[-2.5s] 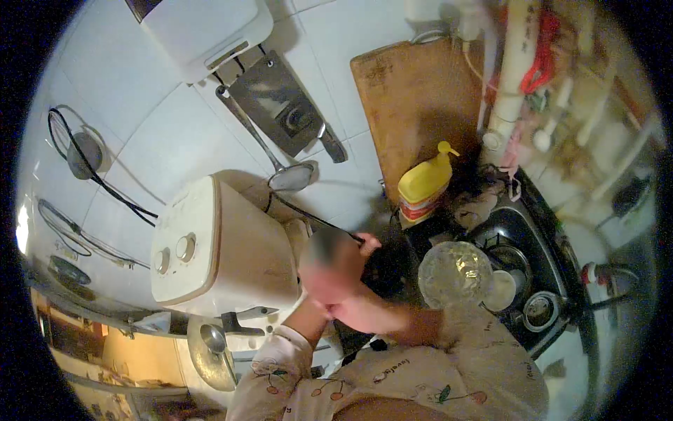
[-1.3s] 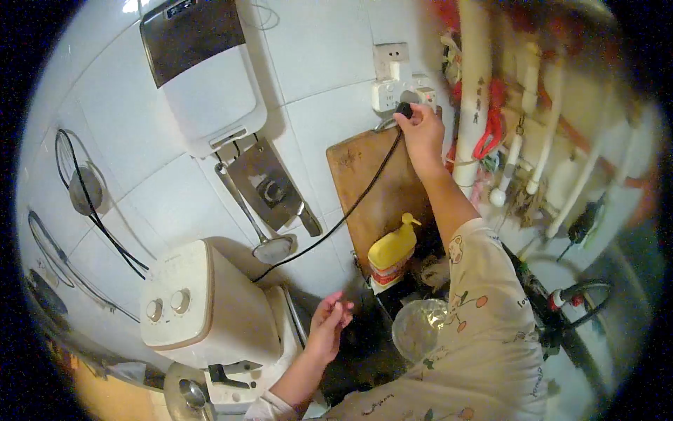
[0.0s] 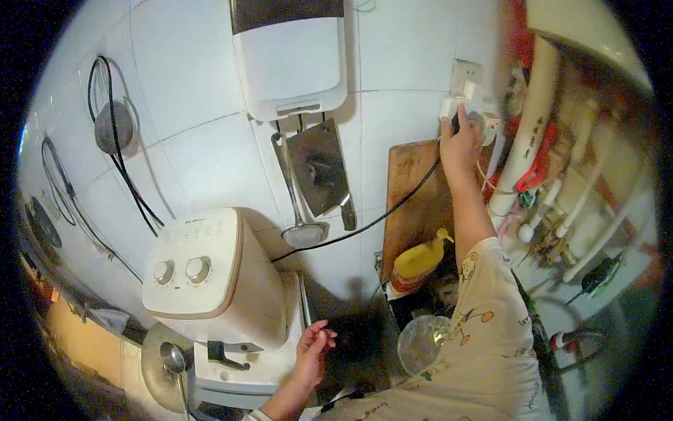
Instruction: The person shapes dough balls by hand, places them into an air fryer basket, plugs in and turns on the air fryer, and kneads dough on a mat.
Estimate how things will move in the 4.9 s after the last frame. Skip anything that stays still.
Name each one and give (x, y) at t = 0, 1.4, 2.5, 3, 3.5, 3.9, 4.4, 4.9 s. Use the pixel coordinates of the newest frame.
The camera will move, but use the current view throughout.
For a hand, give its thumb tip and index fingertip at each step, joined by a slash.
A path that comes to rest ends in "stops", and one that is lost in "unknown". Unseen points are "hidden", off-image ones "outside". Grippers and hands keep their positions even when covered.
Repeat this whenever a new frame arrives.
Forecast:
left hand: (322, 333)/(325, 323) (263, 402)/(266, 392) outside outside outside outside outside outside
right hand: (447, 120)/(463, 107) (198, 283)/(200, 259) outside outside unknown

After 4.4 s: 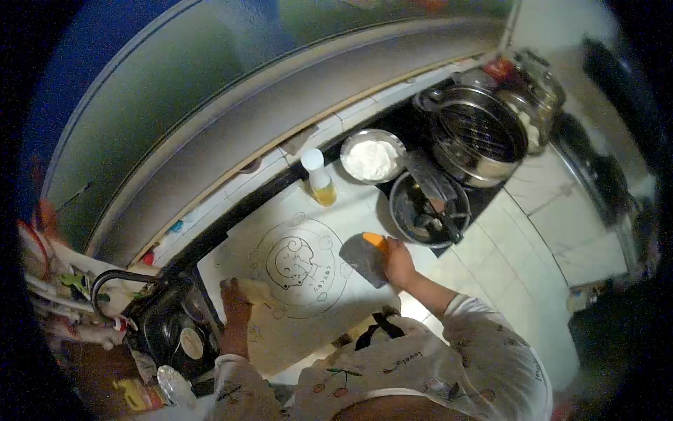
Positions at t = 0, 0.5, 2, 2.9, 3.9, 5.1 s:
gray dough scraper with orange handle: (365, 257) (367, 257) (367, 257) (348, 205) (338, 201) (338, 201)
oil spray bottle with white cap: (319, 179) (315, 176) (392, 108) (392, 108) hidden hidden
lump of white dough: (253, 292) (251, 294) (248, 290) (285, 303) (295, 276) (298, 276)
left hand: (253, 304)/(233, 278) (257, 306)/(234, 286) (246, 303)/(229, 279) (288, 306)/(273, 305) (322, 309)/(302, 290) (322, 315)/(299, 293)
right hand: (383, 258)/(385, 238) (316, 193)/(323, 166) (374, 134)/(386, 119) (356, 197)/(361, 200) (272, 247)/(280, 245) (278, 271)/(289, 272)

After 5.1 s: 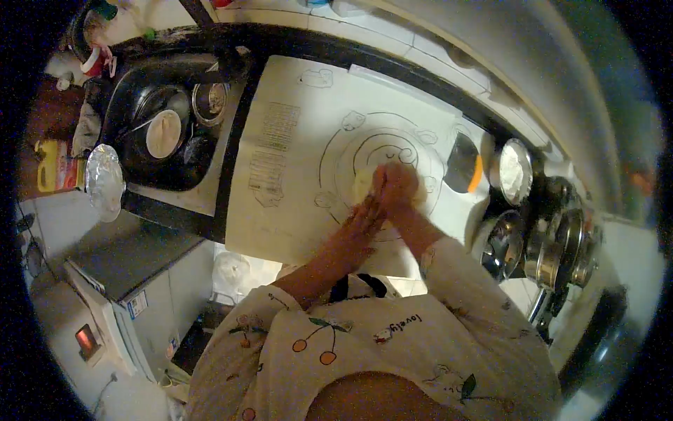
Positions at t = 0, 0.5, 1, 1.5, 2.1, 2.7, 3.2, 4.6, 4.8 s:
lump of white dough: (386, 188) (388, 198) (385, 196) (397, 181) (401, 200) (393, 211) (399, 193) (389, 218) (403, 180)
left hand: (375, 250)/(379, 211) (372, 254)/(378, 212) (374, 253)/(376, 209) (377, 227)/(377, 190) (393, 221)/(392, 199) (387, 255)/(387, 218) (387, 222)/(397, 188) (391, 237)/(400, 207) (410, 165)/(413, 128)
right hand: (378, 167)/(384, 178) (376, 188)/(385, 195) (376, 185)/(386, 192) (378, 163)/(383, 156) (411, 207)/(424, 189) (388, 245)/(404, 219) (385, 212)/(405, 182) (382, 237)/(399, 211) (410, 162)/(429, 144)

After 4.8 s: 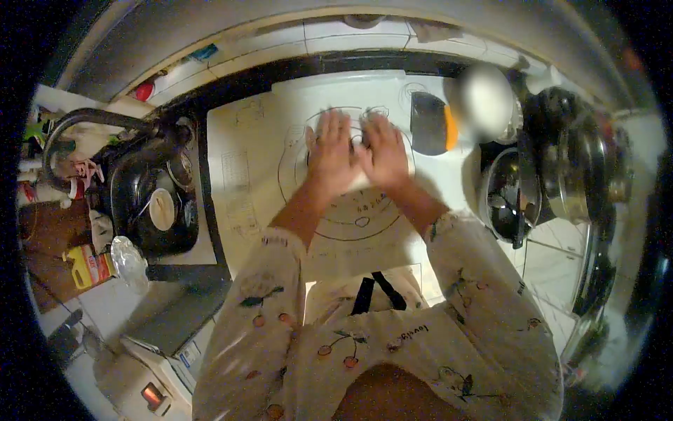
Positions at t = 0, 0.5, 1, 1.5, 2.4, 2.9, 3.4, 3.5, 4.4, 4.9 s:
lump of white dough: (357, 171) (370, 236) (343, 222) (351, 190) (325, 192) (316, 192) (304, 185) (306, 195) (317, 192) (304, 205)
left hand: (359, 152)/(344, 115) (355, 253)/(347, 223) (370, 239)/(350, 214) (357, 232)/(339, 214) (335, 221)/(324, 215) (330, 214)/(321, 209) (315, 213)/(316, 210) (325, 211)/(321, 204) (330, 211)/(328, 202) (312, 214)/(315, 204)
right hand: (355, 150)/(369, 122) (405, 219)/(420, 203) (336, 198)/(343, 199) (343, 125)/(358, 119) (309, 174)/(325, 183) (296, 158)/(313, 156) (301, 135)/(314, 141) (292, 177)/(309, 176) (310, 159)/(323, 159) (293, 194)/(305, 194)

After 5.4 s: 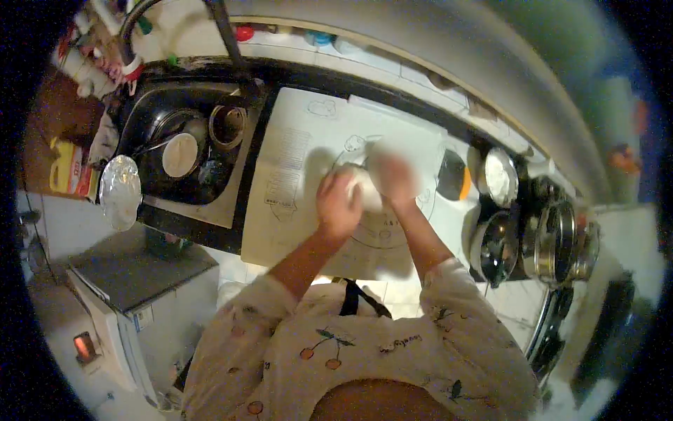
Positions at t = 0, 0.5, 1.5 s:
lump of white dough: (362, 188) (370, 186) (382, 175)
left hand: (362, 188)/(350, 172) (374, 191)/(364, 170) (377, 192)/(377, 157)
right hand: (379, 164)/(379, 163) (378, 188)/(378, 176) (398, 167)/(390, 162)

